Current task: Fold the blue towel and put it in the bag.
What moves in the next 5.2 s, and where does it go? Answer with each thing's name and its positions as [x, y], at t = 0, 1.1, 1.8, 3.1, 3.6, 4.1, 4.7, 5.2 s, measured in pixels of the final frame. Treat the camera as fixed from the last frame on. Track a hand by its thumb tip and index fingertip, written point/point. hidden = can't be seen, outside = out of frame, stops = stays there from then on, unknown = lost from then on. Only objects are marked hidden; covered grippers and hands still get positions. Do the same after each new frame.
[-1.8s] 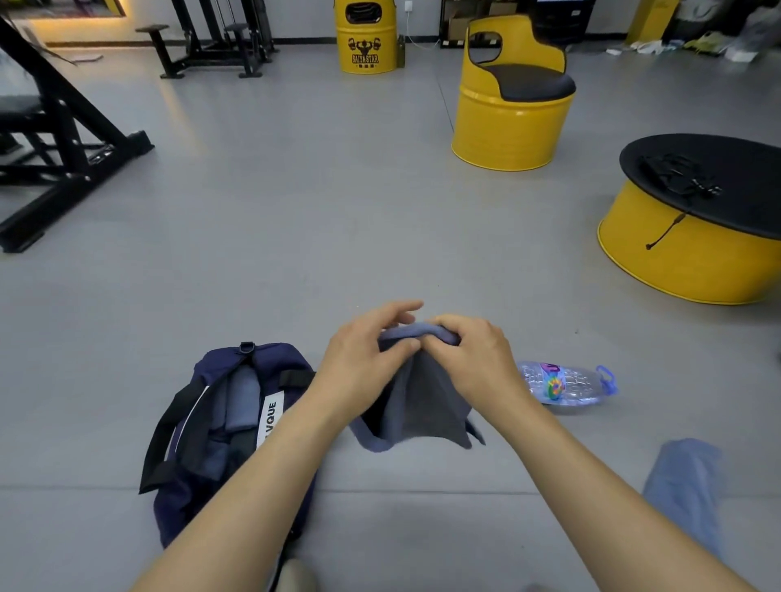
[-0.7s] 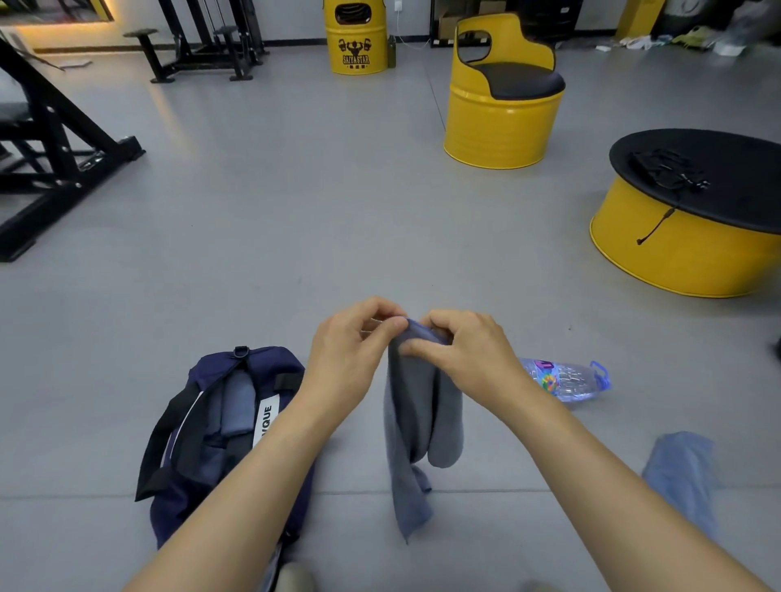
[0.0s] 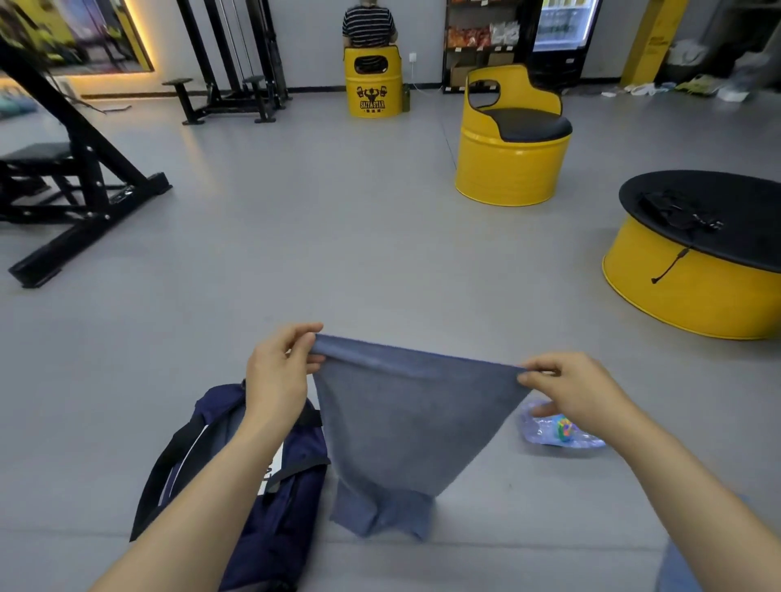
blue towel: [409, 421] [427, 396] [423, 496] [423, 477] [425, 496] [430, 544] [427, 568] [432, 558]
left hand: [304, 336]/[321, 330] [337, 406]/[349, 409] [377, 565]/[377, 564] [384, 382]/[384, 383] [378, 393]/[373, 391] [368, 546]/[366, 543] outside [390, 504]/[386, 471]
right hand: [524, 382]/[512, 386] [531, 430]/[516, 419] [482, 584]/[478, 591] [459, 389]/[458, 383] [475, 384]/[468, 370] [520, 549]/[511, 546] outside [471, 508]/[464, 476]

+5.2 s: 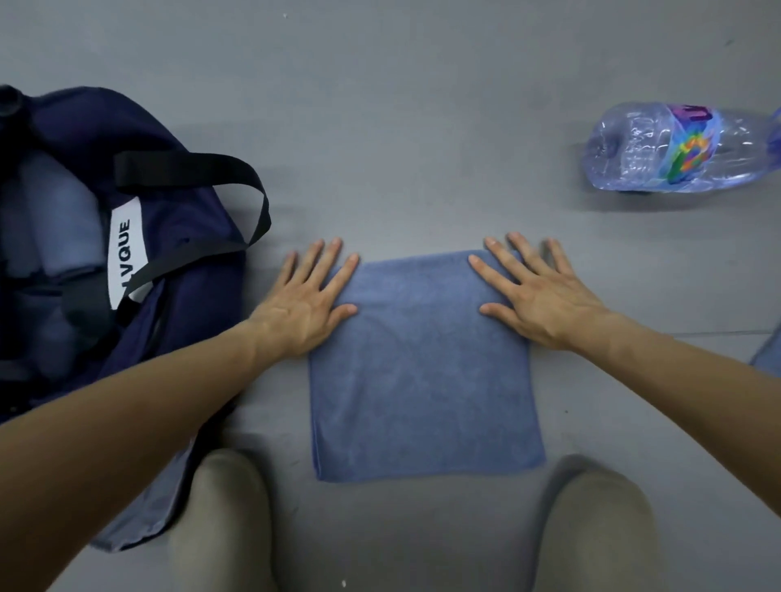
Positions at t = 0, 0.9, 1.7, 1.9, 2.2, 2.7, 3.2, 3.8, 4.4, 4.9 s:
blue towel: [422, 366] [417, 308] [416, 345] [417, 345] [418, 333] [391, 274] [393, 273] [390, 250] [391, 246] [389, 238]
left hand: [354, 303]/[349, 254] [329, 221]/[340, 219] [306, 399]/[328, 391] [340, 379]/[345, 363] [398, 344]/[376, 295] [377, 292]/[407, 262] [376, 387]/[389, 342] [378, 301]/[373, 295] [366, 293]/[379, 288] [360, 295]/[374, 267]
right hand: [486, 301]/[477, 254] [510, 235]/[501, 222] [535, 427]/[514, 406] [511, 414]/[503, 402] [478, 359]/[464, 321] [425, 370]/[410, 332] [450, 363]/[430, 344] [425, 312]/[440, 315] [425, 315]/[423, 278] [433, 285]/[411, 252]

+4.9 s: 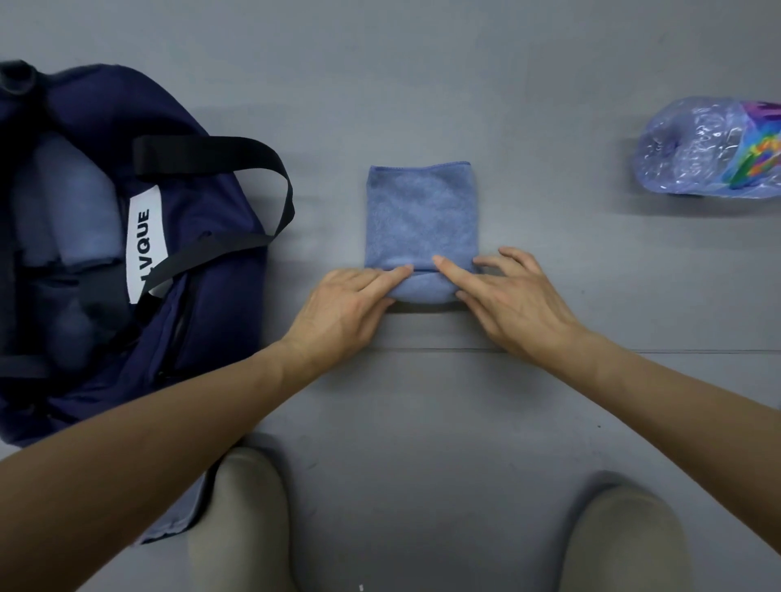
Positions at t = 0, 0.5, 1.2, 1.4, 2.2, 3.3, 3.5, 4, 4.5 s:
blue towel: [421, 236] [418, 262] [422, 250] [416, 254] [333, 218] outside outside outside outside
left hand: [388, 295]/[403, 265] [394, 286]/[403, 260] [393, 284]/[395, 244] [389, 263]/[393, 213] [424, 242]/[407, 190] outside outside outside outside
right hand: [466, 288]/[444, 251] [455, 313]/[441, 278] [447, 305]/[432, 243] [439, 280]/[427, 240] [420, 261]/[412, 213] [38, 352]/[13, 281] [69, 351]/[31, 286] [45, 371]/[31, 267] [17, 344]/[1, 261]

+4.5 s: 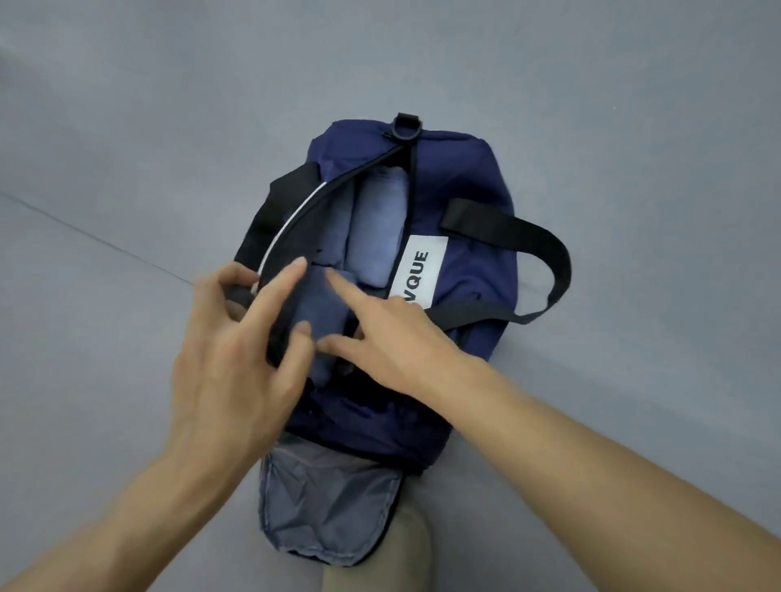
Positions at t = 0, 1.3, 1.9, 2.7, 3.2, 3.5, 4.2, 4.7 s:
blue towel: [322, 312] hidden hidden [321, 331] stops
left hand: [300, 320]/[294, 257] outside outside unknown
right hand: [321, 335]/[332, 261] outside outside unknown

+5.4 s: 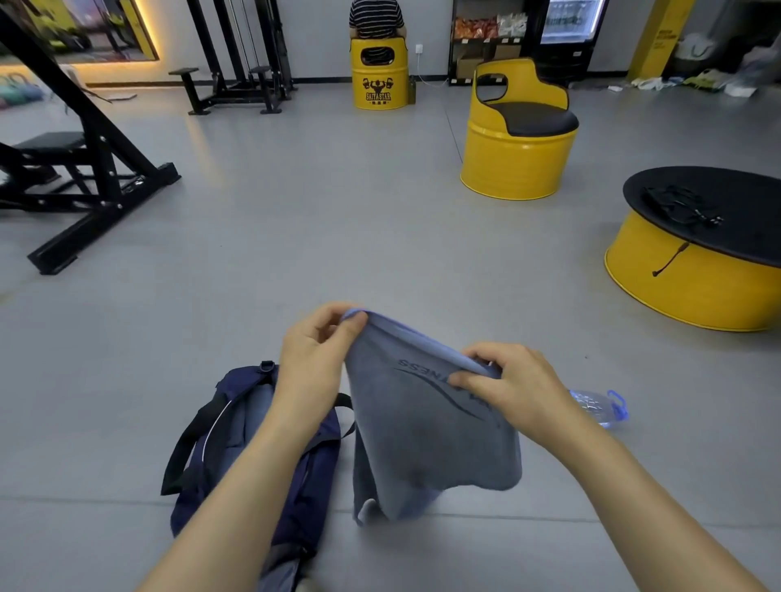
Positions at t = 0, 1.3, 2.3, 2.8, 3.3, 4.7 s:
blue towel: [425, 415] [434, 252] [428, 476] [426, 458] [424, 452] [432, 525]
left hand: [358, 314]/[369, 316] [336, 189]/[339, 193] outside [399, 370]/[400, 356] [384, 361]/[387, 362] [365, 581]/[374, 572]
right hand: [453, 375]/[458, 378] [536, 212]/[534, 207] outside [466, 377]/[465, 363] [462, 372]/[460, 365] [525, 587]/[516, 582]

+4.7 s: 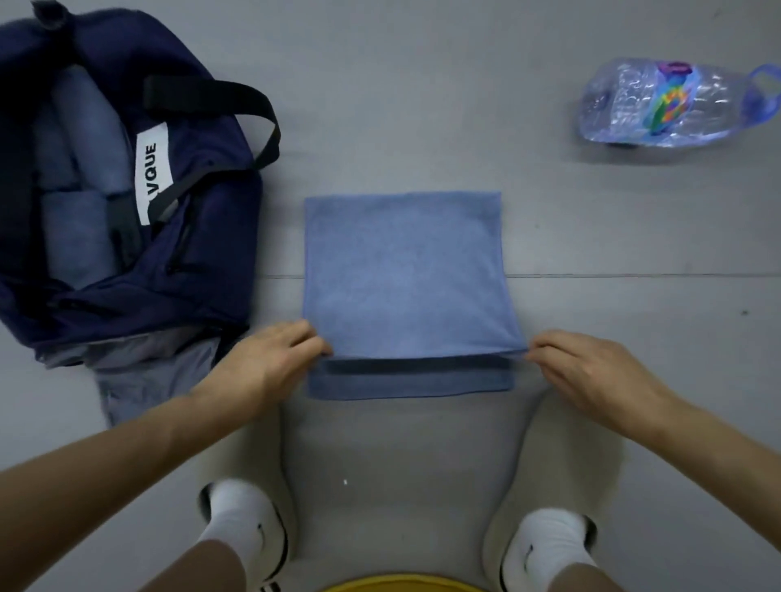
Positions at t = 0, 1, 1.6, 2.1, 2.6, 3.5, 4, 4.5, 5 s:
blue towel: [409, 293] [401, 253] [407, 241] [409, 215] [406, 261] [389, 210] [391, 207] [389, 192] [389, 186]
left hand: [310, 362]/[323, 351] [370, 209]/[362, 169] [327, 148]/[338, 148] [296, 151]/[312, 148] [305, 327]/[324, 317] [372, 244]/[398, 213] [378, 314]/[388, 272] [377, 248]/[375, 251] [371, 228]/[366, 237]
right hand: [541, 363]/[528, 356] [462, 215]/[461, 171] [506, 171]/[497, 161] [533, 163]/[512, 150] [501, 324]/[492, 315] [435, 307]/[414, 281] [436, 286]/[418, 275] [418, 283]/[418, 256] [414, 217]/[429, 225]

